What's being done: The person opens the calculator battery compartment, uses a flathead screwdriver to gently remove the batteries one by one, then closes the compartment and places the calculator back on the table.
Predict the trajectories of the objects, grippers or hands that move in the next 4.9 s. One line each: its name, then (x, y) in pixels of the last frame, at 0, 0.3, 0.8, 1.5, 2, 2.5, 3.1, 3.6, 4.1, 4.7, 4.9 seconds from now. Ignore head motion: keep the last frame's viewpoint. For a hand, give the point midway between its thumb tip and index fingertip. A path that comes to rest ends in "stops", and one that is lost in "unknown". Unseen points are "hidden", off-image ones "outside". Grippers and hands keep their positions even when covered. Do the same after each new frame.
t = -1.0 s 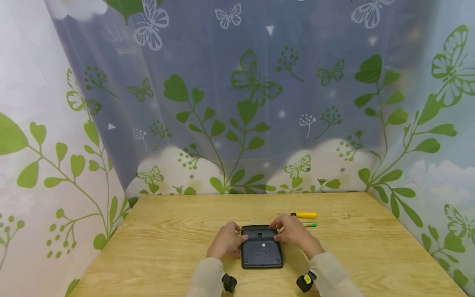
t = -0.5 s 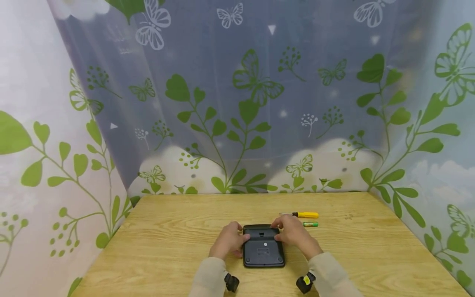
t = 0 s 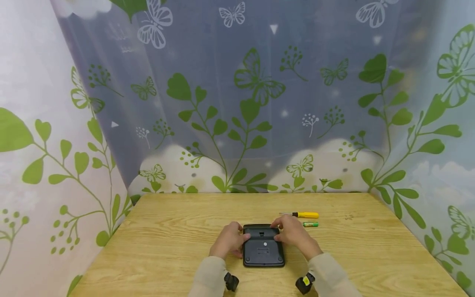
black calculator: (263, 245) (263, 245) (263, 245) (263, 245) (263, 244) (263, 244) (263, 243) (262, 241) (260, 239) stops

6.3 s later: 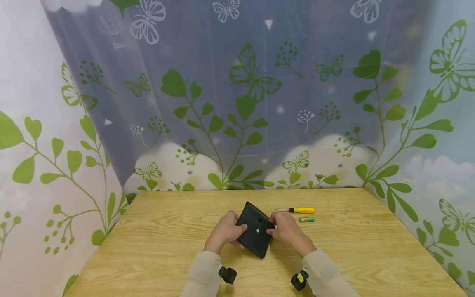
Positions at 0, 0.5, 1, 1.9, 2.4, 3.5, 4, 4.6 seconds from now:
black calculator: (255, 230) (254, 228) (254, 227) (253, 226) (254, 225) (256, 224) (259, 223) (262, 224)
left hand: (244, 219) (245, 216) (246, 217) (247, 215) (247, 214) (252, 215) (257, 218) (260, 222)
right hand: (267, 224) (267, 225) (268, 225) (266, 223) (268, 216) (267, 205) stops

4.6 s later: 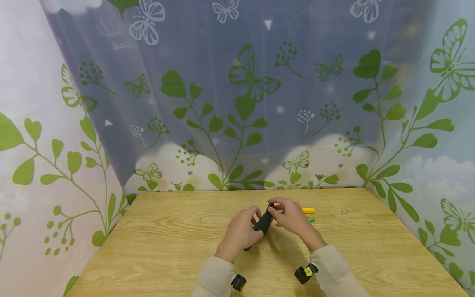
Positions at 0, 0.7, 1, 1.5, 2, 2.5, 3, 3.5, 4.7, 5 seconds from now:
left hand: (260, 222) (266, 227) (268, 228) (270, 229) (270, 229) (271, 230) (267, 224) (261, 219) (247, 214) (244, 213)

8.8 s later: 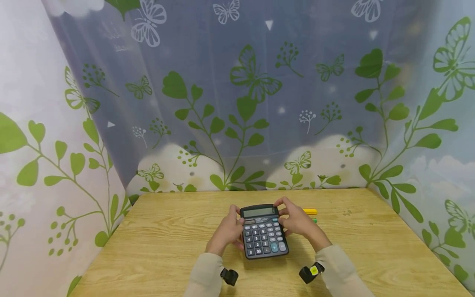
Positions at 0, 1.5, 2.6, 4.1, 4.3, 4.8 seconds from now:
black calculator: (263, 232) (260, 230) (264, 237) (262, 244) stops
left hand: (243, 213) (241, 210) (245, 219) (245, 227) stops
right hand: (274, 209) (273, 211) (276, 219) (274, 225) stops

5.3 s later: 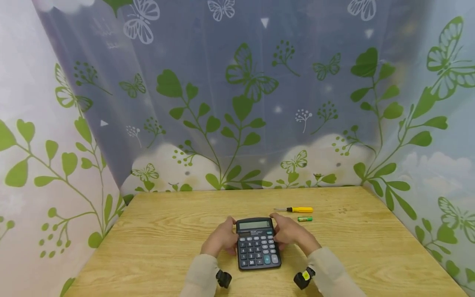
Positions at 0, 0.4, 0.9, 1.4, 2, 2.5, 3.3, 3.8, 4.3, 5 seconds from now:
black calculator: (258, 243) (258, 244) (258, 243) (257, 244) (255, 244) (251, 243) (246, 241) (242, 239) (237, 236) (231, 232)
left hand: (239, 225) (238, 227) (239, 228) (236, 233) (236, 236) (233, 234) (228, 231) (224, 229) (220, 224) (215, 221)
right hand: (270, 224) (271, 224) (273, 228) (272, 231) (270, 231) (267, 230) (261, 228) (256, 227) (252, 224) (248, 221)

